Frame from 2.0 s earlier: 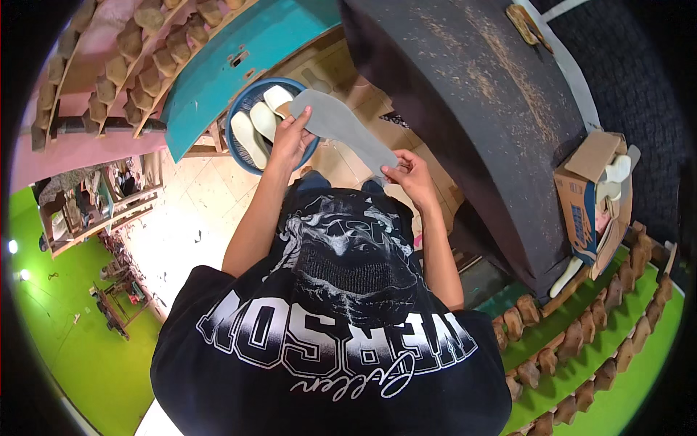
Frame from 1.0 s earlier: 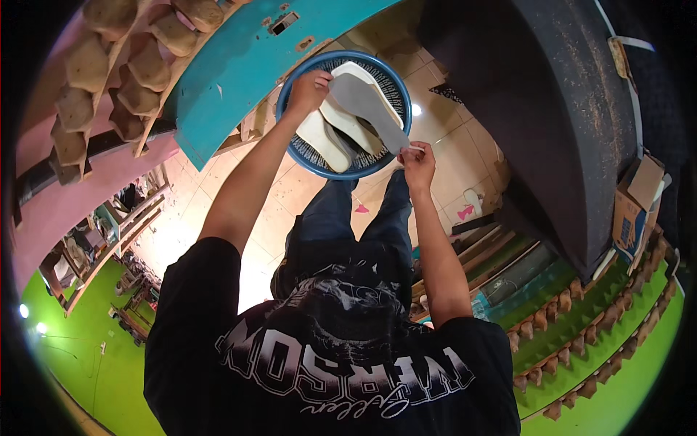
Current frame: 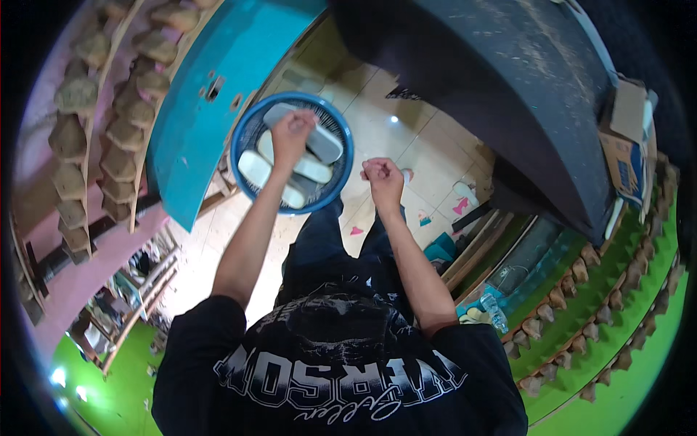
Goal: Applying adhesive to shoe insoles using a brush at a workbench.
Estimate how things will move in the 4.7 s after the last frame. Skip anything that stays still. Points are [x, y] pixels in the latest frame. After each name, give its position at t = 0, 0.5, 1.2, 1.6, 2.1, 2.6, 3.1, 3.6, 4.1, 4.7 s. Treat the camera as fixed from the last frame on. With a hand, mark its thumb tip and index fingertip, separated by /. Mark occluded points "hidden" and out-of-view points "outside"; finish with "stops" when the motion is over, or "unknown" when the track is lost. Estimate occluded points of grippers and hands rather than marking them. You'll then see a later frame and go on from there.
tan insole: hidden hidden [646, 190] [646, 190] [646, 190] [648, 189] [660, 186] [625, 122] [520, 33] [516, 18]
left hand: [313, 120]/[313, 116] [512, 172]/[511, 140] [563, 73]/[560, 70] [573, 91]/[573, 91] [646, 154]/[650, 156] [647, 194]/[646, 189] [653, 158]/[646, 148] [608, 70]/[603, 55] outside outside
right hand: [368, 163]/[370, 160] [506, 151]/[500, 123] [554, 90]/[567, 76] [556, 123]/[565, 115] [622, 180]/[626, 176] [630, 201]/[639, 205] [641, 198]/[648, 204] [618, 164]/[623, 159] [546, 67]/[549, 63] [560, 35]/[564, 39]

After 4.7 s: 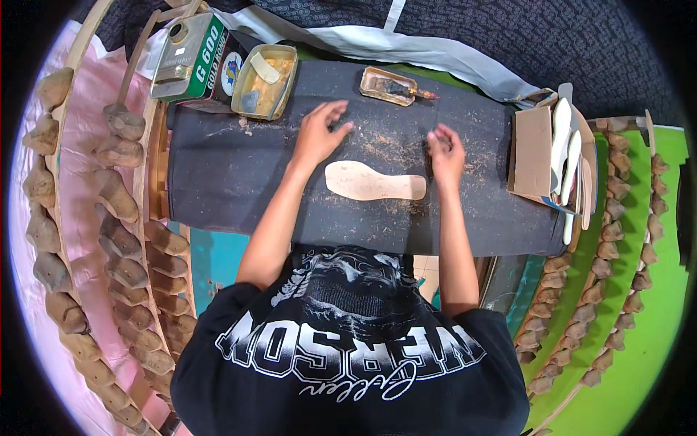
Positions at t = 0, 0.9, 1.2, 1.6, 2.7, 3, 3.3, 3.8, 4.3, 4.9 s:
glue brush with red-tipped handle: [407, 92] [406, 92] [388, 88] [384, 89] [386, 101] [379, 105] [370, 109] [370, 100] [402, 96] [432, 148]
left hand: [350, 127]/[344, 102] [381, 106]/[373, 72] [381, 105]/[373, 71] [382, 103]/[372, 70] [378, 102]/[375, 71] [378, 101]/[374, 70] [371, 99]/[373, 72] [371, 98]/[372, 71] [382, 99]/[372, 70] [360, 105]/[352, 77]
right hand: [429, 134]/[437, 127] [404, 96]/[397, 86] [392, 98]/[380, 85] [389, 96]/[378, 85] [391, 116]/[382, 98] [385, 116]/[371, 101] [372, 114]/[365, 100] [370, 102]/[366, 89] [404, 99]/[399, 86] [443, 142]/[442, 140]

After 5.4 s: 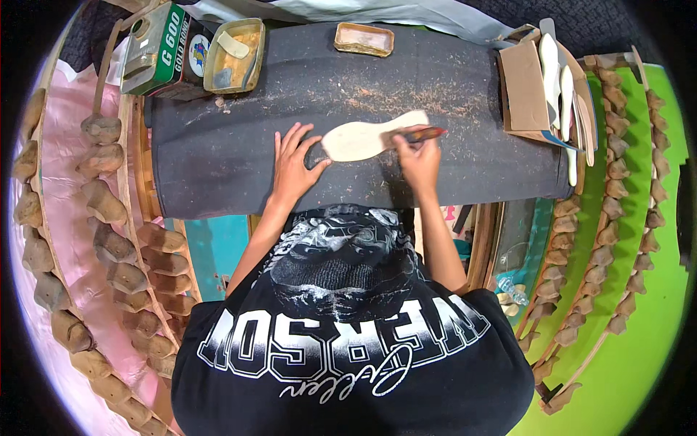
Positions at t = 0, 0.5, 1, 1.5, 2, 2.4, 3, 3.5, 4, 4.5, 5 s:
tan insole: [372, 136] [388, 129] [385, 134] stops
glue brush with red-tipped handle: [415, 135] [432, 129] [418, 124] [414, 121] [382, 157] [456, 111] [438, 112] [420, 117] [406, 124] [372, 133] [379, 134]
left hand: [327, 162]/[319, 138] [357, 158]/[349, 120] [352, 163]/[343, 131] [352, 162]/[342, 132] [350, 163]/[342, 131] [347, 165]/[338, 135] [350, 162]/[342, 133] [351, 155]/[349, 137] [352, 152]/[349, 133] [351, 151]/[341, 138] [350, 150]/[344, 132]
right hand: [399, 135]/[411, 130] [412, 131]/[425, 125] [406, 130]/[415, 127] [412, 129]/[414, 118] [382, 155]/[380, 140] [449, 111]/[451, 105] [421, 114]/[424, 110] [400, 119]/[404, 118] [386, 124]/[392, 121] [369, 133]/[371, 125] [371, 133]/[377, 130]

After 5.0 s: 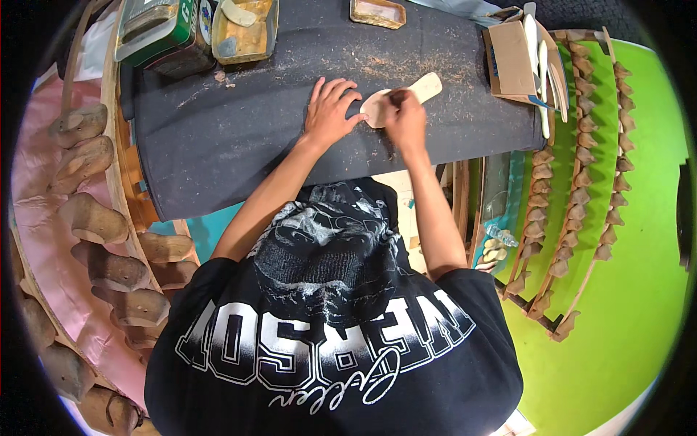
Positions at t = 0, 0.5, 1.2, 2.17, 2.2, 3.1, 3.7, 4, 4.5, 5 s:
glue brush with red-tipped handle: [394, 99] [447, 90] [417, 105] [426, 88] [438, 83] [398, 104] [408, 102] [398, 105] [422, 82] [392, 90]
left hand: [365, 116]/[357, 99] [363, 123]/[365, 100] [372, 131]/[356, 98] [371, 131]/[362, 88] [371, 131]/[363, 88] [372, 130]/[363, 90] [368, 133]/[357, 95] [363, 132]/[355, 97] [367, 132]/[351, 115] [367, 132]/[349, 118]
right hand: [387, 98]/[391, 96] [435, 92]/[436, 88] [416, 112]/[418, 104] [404, 101]/[405, 97] [419, 88]/[420, 88] [410, 104]/[408, 92] [424, 105]/[425, 94] [399, 109]/[396, 101] [399, 84]/[402, 84] [378, 92]/[382, 94]

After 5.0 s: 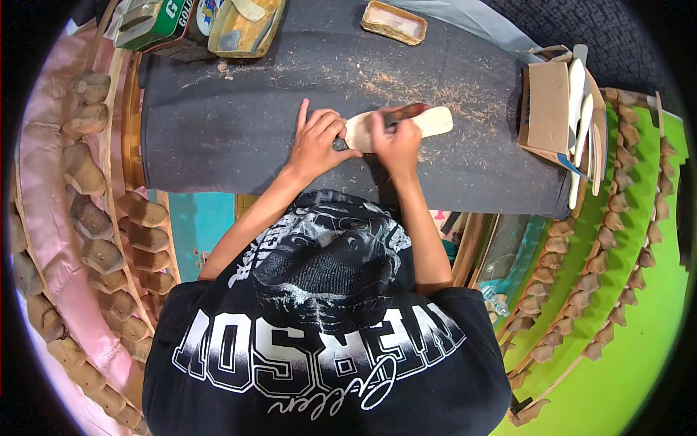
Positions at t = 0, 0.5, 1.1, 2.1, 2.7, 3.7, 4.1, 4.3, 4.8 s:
tan insole: [396, 126] [404, 127] [402, 126] [392, 127] [397, 128] [404, 128] [395, 133] [390, 135] [388, 138]
glue brush with red-tipped handle: [396, 114] [376, 120] [365, 122] [425, 115] [434, 133] [466, 134] [465, 127] [469, 124] [429, 120]
left hand: [359, 155]/[341, 135] [359, 155]/[343, 134] [358, 148]/[344, 119] [356, 149]/[351, 114] [354, 148]/[357, 116] [360, 148]/[366, 110] [354, 156]/[359, 120] [346, 157]/[351, 121] [351, 159]/[352, 125]
right hand: [379, 113]/[385, 117] [364, 116]/[372, 114] [352, 125]/[358, 120] [392, 110]/[398, 109] [403, 127]/[409, 133] [444, 125]/[445, 128] [443, 123]/[447, 127] [445, 116]/[449, 122] [406, 117]/[413, 120]

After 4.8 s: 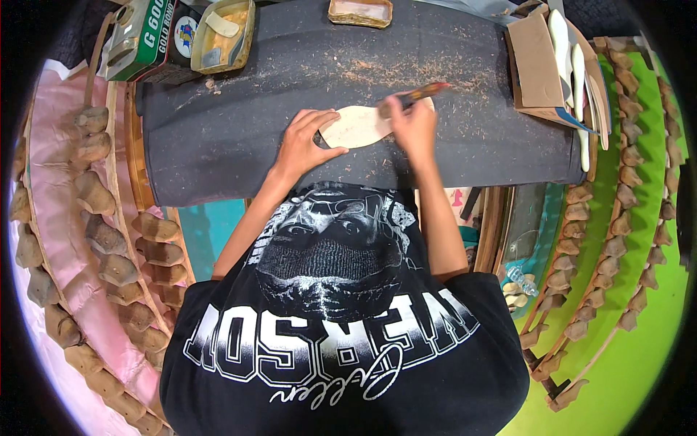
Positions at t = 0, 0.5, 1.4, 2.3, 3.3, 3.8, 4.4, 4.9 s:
glue brush with red-tipped handle: [413, 97] [379, 99] [359, 106] [355, 96] [390, 128] [451, 105] [418, 106] [458, 101]
left hand: [343, 150]/[337, 116] [343, 153]/[334, 125] [342, 149]/[326, 105] [338, 150]/[325, 100] [345, 154]/[342, 105] [355, 153]/[345, 107] [352, 157]/[341, 112] [352, 158]/[343, 113]
right hand: [389, 98]/[399, 101] [361, 103]/[374, 105] [345, 106]/[354, 106] [333, 120]/[342, 110] [372, 131]/[381, 125] [420, 100]/[425, 104] [405, 101]/[411, 106] [434, 96]/[440, 99]

